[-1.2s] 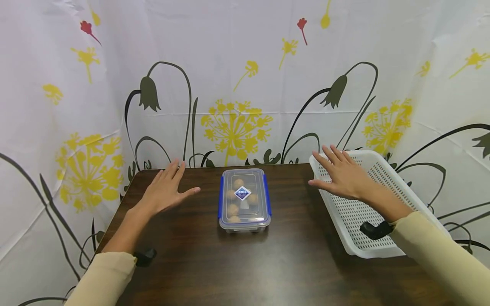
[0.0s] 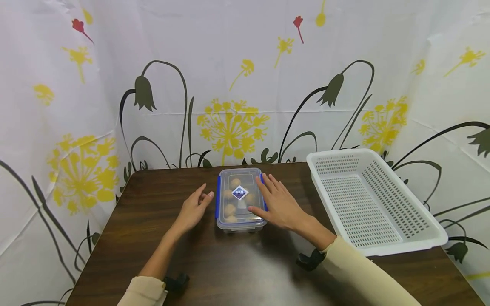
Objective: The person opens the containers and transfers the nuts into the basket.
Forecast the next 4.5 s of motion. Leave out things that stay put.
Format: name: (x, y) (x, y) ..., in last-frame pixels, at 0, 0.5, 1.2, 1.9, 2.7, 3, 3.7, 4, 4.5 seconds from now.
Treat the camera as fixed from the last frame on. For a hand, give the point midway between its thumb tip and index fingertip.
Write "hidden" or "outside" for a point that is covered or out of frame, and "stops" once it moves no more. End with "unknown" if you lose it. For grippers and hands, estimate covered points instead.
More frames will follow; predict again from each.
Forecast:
left hand: (200, 187) (207, 190) (209, 190) (209, 190) (210, 191) (210, 191) (207, 194) (204, 196) (206, 191)

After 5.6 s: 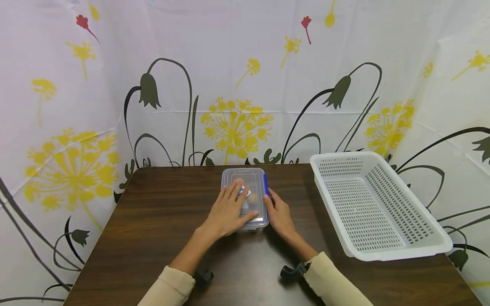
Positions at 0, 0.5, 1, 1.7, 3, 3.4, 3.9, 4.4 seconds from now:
left hand: (243, 198) (243, 199) (244, 200) (243, 200) (221, 188) stops

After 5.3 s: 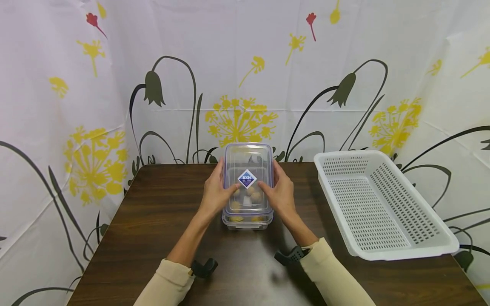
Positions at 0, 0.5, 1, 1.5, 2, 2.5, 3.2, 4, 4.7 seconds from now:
clear plastic lid with blue rim: (248, 178) (251, 168) (252, 163) (251, 162) (253, 163) (256, 165) (254, 166) (239, 170) (211, 180)
left hand: (221, 171) (223, 162) (224, 155) (222, 153) (220, 155) (225, 159) (225, 162) (209, 164) (182, 178)
right hand: (257, 170) (261, 162) (262, 157) (267, 155) (271, 157) (272, 156) (270, 161) (250, 166) (218, 175)

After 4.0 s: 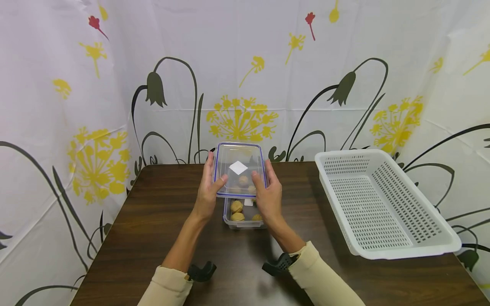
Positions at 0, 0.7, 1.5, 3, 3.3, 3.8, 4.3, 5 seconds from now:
clear plastic lid with blue rim: (240, 169) (211, 179) (184, 193) (178, 208) stops
left hand: (210, 163) (183, 177) (155, 186) (157, 203) (156, 202) (155, 197) (169, 192) (200, 192)
right hand: (250, 165) (219, 174) (189, 192) (184, 205) (184, 205) (179, 201) (193, 185) (226, 186)

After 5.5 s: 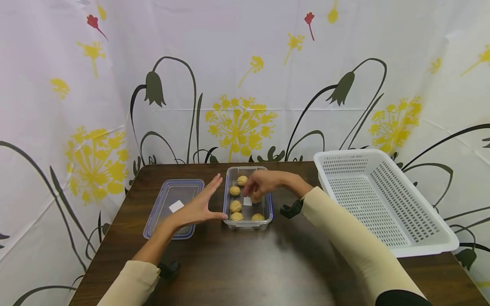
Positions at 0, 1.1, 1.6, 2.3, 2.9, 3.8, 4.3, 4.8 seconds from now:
walnut: (258, 218) (258, 218) (256, 218) (252, 210) (257, 200) (283, 185) (304, 176) (329, 168)
right hand: (240, 197) (249, 217) (248, 218) (244, 210) (248, 199) (274, 186) (295, 176) (319, 169)

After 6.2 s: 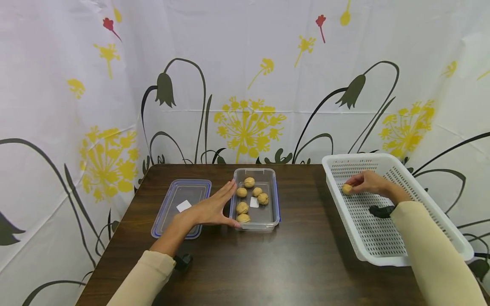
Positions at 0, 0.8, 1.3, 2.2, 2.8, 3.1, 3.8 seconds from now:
right hand: (335, 189) (336, 178) (329, 166) (294, 171) (268, 185) (257, 193) (243, 212)

